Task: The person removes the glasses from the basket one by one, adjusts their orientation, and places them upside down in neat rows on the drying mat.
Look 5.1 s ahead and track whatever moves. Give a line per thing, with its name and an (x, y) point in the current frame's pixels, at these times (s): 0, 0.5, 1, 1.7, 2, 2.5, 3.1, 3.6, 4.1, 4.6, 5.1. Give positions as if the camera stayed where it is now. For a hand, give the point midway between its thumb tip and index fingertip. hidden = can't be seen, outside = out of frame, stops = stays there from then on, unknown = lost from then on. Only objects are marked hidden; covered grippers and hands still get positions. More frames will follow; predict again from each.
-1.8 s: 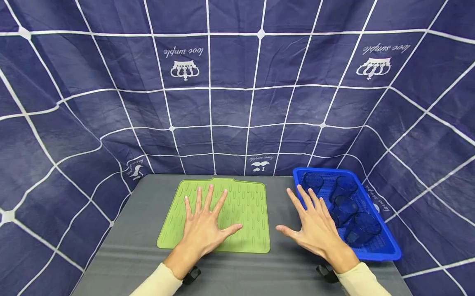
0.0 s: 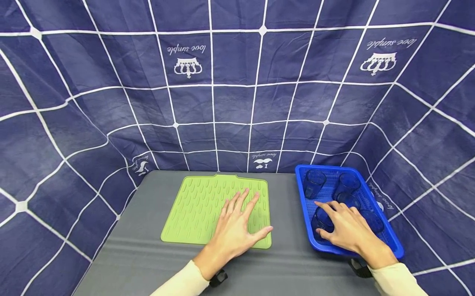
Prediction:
dark translucent drinking glass: (322, 221) (322, 221) (323, 220) (325, 211) (324, 203) (318, 196) (304, 196) (293, 196) (287, 194) (280, 195) (271, 197)
left hand: (263, 212) (269, 213) (273, 214) (273, 213) (270, 210) (267, 205) (260, 199) (256, 197) (253, 196) stops
right hand: (315, 219) (317, 219) (318, 218) (320, 207) (320, 201) (312, 195) (303, 194) (296, 195) (295, 191) (289, 192) (282, 195)

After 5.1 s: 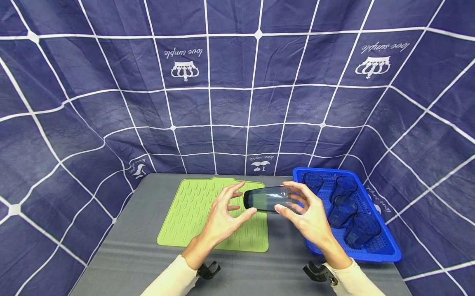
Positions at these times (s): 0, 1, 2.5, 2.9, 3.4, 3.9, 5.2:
dark translucent drinking glass: (267, 199) (252, 202) (247, 203) (246, 202) (242, 203) (239, 201) (223, 193)
left hand: (248, 198) (246, 200) (241, 204) (235, 201) (232, 198) (229, 196) (214, 186)
right hand: (278, 197) (266, 201) (262, 204) (260, 204) (256, 205) (252, 205) (266, 202)

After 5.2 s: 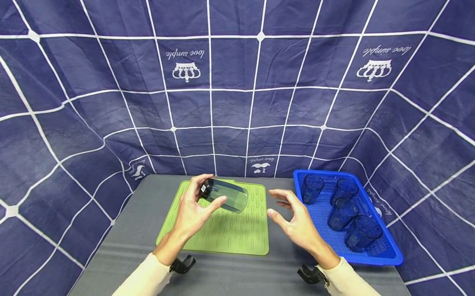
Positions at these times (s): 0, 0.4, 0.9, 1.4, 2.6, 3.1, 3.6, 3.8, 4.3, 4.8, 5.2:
dark translucent drinking glass: (224, 195) (217, 193) (207, 191) (201, 187) (192, 184) stops
left hand: (215, 188) (207, 185) (198, 183) (192, 180) (184, 176) (181, 177) (180, 178) (180, 178) (183, 177) stops
right hand: (268, 204) (273, 201) (278, 200) (284, 196) (296, 189) (301, 187) (303, 185) (304, 184) (307, 183) stops

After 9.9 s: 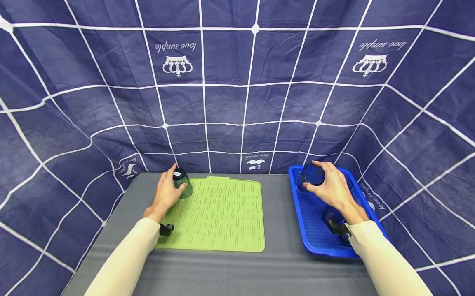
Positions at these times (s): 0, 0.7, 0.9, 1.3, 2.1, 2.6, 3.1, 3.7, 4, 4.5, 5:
dark translucent drinking glass: (310, 178) (304, 176) (300, 178) (294, 181) (280, 188) (270, 194) (260, 199) (252, 204) (250, 204) stops
left hand: (175, 174) (184, 169) (190, 170) (197, 172) (214, 183) (226, 192) (234, 200) (241, 207) stops
right hand: (309, 173) (303, 172) (300, 174) (296, 176) (282, 183) (274, 188) (267, 193) (260, 201) stops

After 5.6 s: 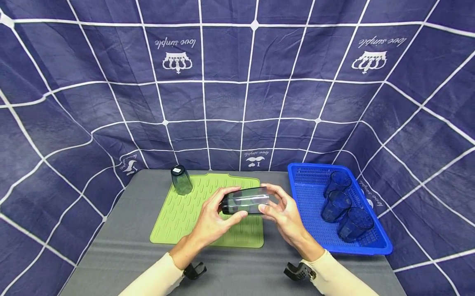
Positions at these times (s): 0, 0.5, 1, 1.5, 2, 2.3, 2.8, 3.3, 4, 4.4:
dark translucent drinking glass: (246, 201) (244, 200) (240, 201) (235, 198) (227, 193) (221, 189) (212, 183) (207, 179) stops
left hand: (241, 204) (238, 202) (232, 201) (227, 200) (216, 194) (208, 189) (203, 181) (200, 174) stops
right hand: (259, 199) (257, 199) (254, 200) (253, 199) (256, 199) (261, 199) (266, 199) (273, 201) (287, 201) (295, 200)

